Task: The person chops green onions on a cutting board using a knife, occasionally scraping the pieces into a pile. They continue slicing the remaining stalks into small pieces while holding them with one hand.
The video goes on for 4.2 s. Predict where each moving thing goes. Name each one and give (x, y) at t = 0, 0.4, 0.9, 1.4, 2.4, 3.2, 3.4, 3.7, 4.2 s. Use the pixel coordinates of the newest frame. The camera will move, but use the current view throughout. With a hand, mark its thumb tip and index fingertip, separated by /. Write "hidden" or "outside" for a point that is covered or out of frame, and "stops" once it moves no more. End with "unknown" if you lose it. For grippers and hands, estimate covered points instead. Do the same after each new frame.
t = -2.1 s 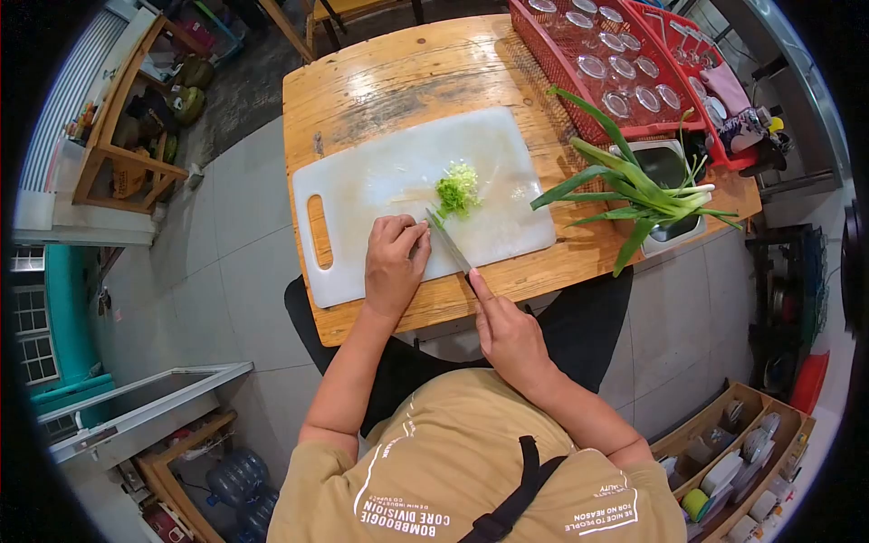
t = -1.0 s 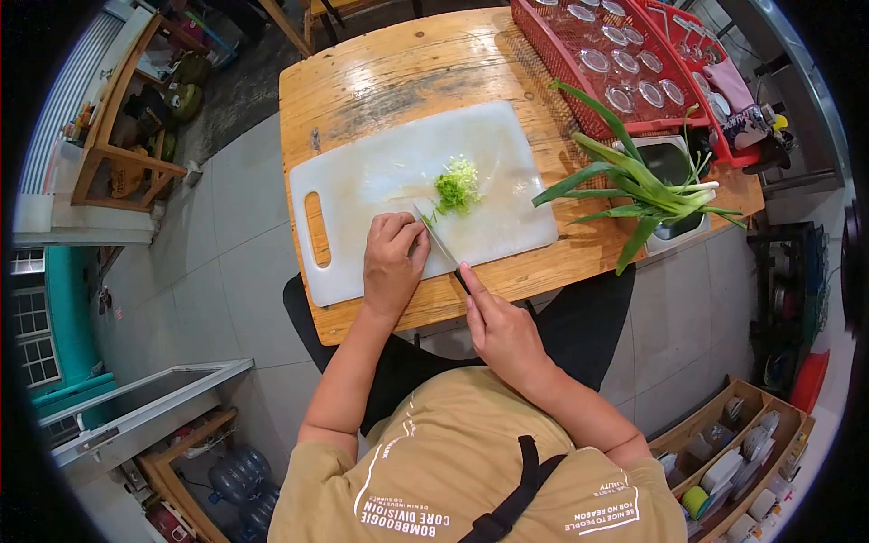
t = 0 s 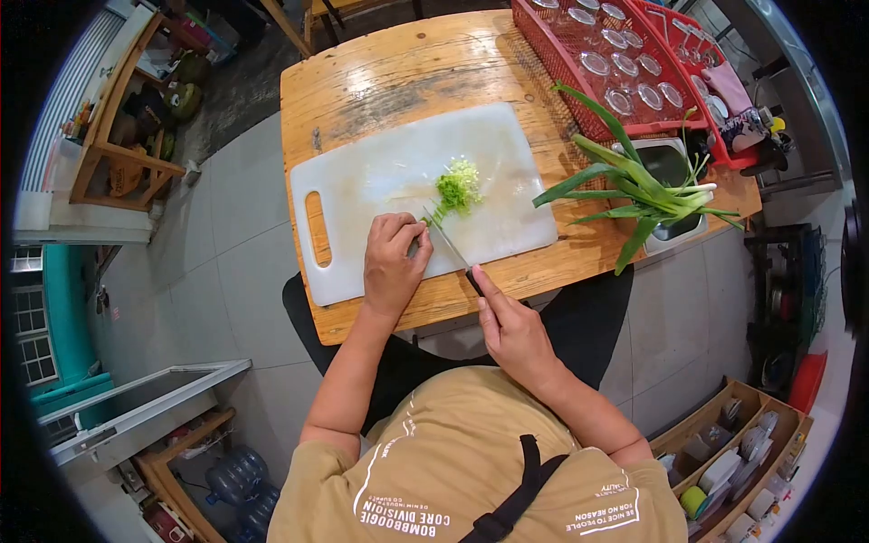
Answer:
left hand: (423, 230)/(422, 224) (423, 231)/(420, 225) (422, 231)/(419, 225) (424, 232)/(421, 228) (422, 232)/(419, 228) (421, 240)/(420, 229) (424, 242)/(422, 229) (425, 248)/(422, 227) (423, 249)/(420, 229)
right hand: (478, 304)/(476, 259) (478, 309)/(475, 265) (470, 308)/(468, 265) (470, 311)/(468, 265) (477, 312)/(474, 269) (473, 316)/(467, 270) (470, 313)/(463, 268) (472, 314)/(470, 270) (476, 318)/(468, 275)

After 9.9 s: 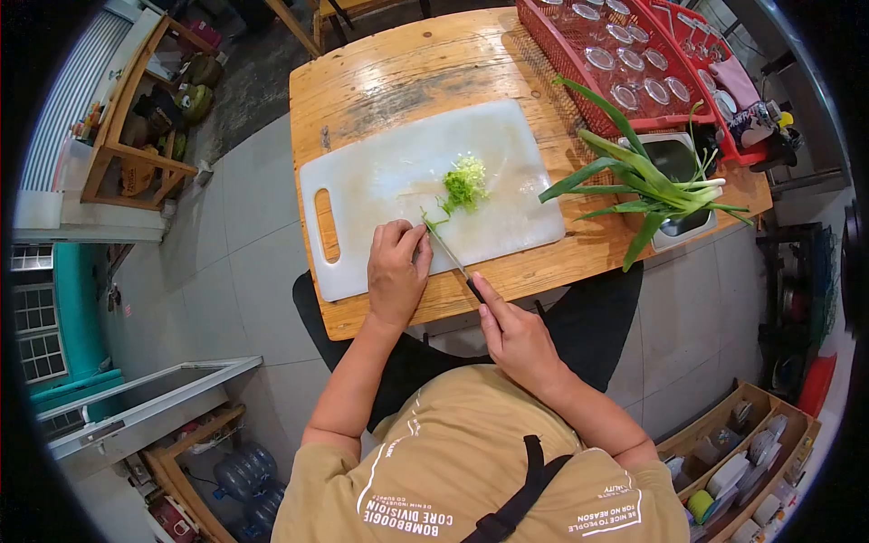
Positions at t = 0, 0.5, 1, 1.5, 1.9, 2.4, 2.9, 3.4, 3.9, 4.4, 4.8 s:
black-handled kitchen knife: (456, 263) (454, 263) (457, 261) (459, 267) (458, 267) (452, 263) (453, 251) (473, 248) (478, 249) (476, 262) (476, 246)
short green onion stalk piece: (425, 231) hidden hidden hidden hidden hidden hidden (426, 232) (424, 223) (422, 213) (411, 238)
left hand: (424, 236)/(422, 224) (425, 236)/(422, 227) (425, 236)/(422, 225) (424, 236)/(422, 225) (424, 235)/(421, 226) (425, 235)/(422, 229) (423, 236)/(420, 228) (422, 232)/(424, 214) (428, 226)/(447, 206) (414, 213)/(419, 197) (407, 234)/(405, 219)
right hand: (480, 310)/(476, 266) (478, 314)/(474, 269) (479, 315)/(474, 270) (483, 316)/(480, 272) (482, 317)/(479, 272) (475, 313)/(473, 266) (474, 307)/(468, 262) (492, 302)/(488, 259) (499, 301)/(496, 260) (502, 304)/(502, 269) (500, 280)/(498, 251)

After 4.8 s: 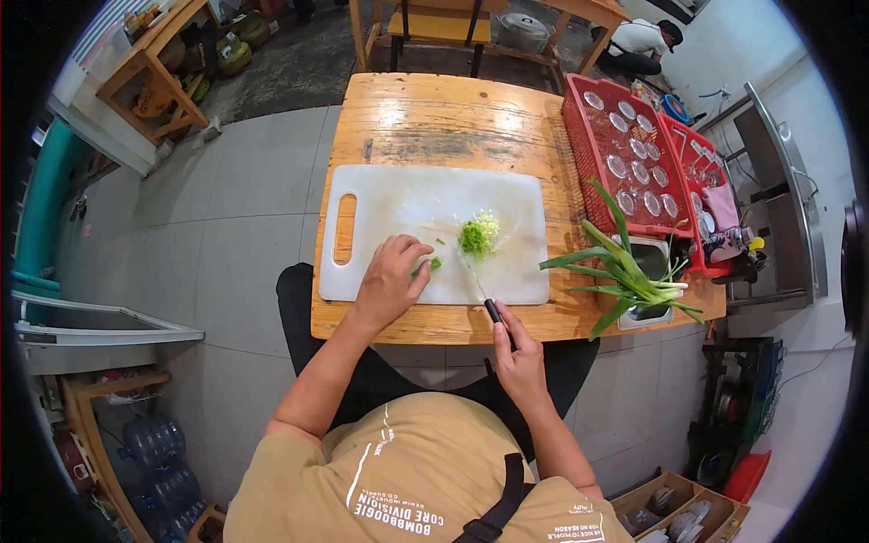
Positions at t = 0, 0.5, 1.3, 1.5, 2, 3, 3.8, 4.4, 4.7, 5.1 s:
black-handled kitchen knife: (481, 289) (487, 278) (494, 277) (489, 284) (481, 284) (476, 277) (475, 280) (471, 275) (475, 279) (469, 274)
short green onion stalk piece: (428, 266) (425, 266) (439, 257) (442, 255) (450, 249) (448, 253) stops
left hand: (425, 261)/(428, 248) (427, 267)/(426, 256) (453, 253)/(453, 242) (452, 253)/(452, 242) (456, 250)/(457, 234) (456, 249)/(453, 237) (454, 251)/(451, 236) (456, 254)/(454, 238) (455, 252)/(453, 238) (450, 249)/(451, 239)
right hand: (494, 322)/(496, 299) (505, 316)/(502, 297) (508, 316)/(505, 303) (506, 318)/(502, 304) (499, 318)/(494, 304) (487, 318)/(492, 287) (482, 323)/(490, 287) (478, 319)/(486, 284) (486, 321)/(493, 286) (477, 318)/(485, 283)

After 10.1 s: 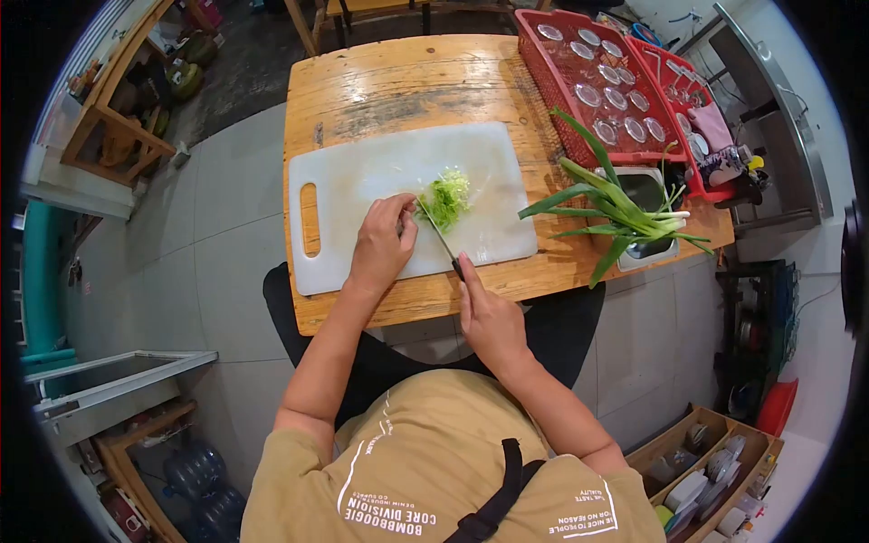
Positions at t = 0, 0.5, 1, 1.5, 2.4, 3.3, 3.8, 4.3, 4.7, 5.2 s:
black-handled kitchen knife: (444, 243) (461, 233) (455, 239) (453, 235) (451, 243) (469, 232) (470, 240) stops
left hand: (407, 214)/(412, 195) (417, 214)/(420, 195) (419, 213)/(422, 192) (419, 213)/(421, 195) (396, 210)/(399, 189) (432, 224)/(450, 198) (428, 221)/(445, 198) (432, 235)/(454, 212) (425, 225)/(443, 201) (421, 217)/(426, 203)
right hand: (459, 288)/(462, 249) (479, 274)/(480, 238) (470, 282)/(474, 244) (468, 283)/(474, 244) (463, 287)/(464, 248) (492, 268)/(484, 245) (495, 273)/(486, 252) (503, 268)/(488, 248) (501, 271)/(488, 250) (497, 276)/(490, 252)

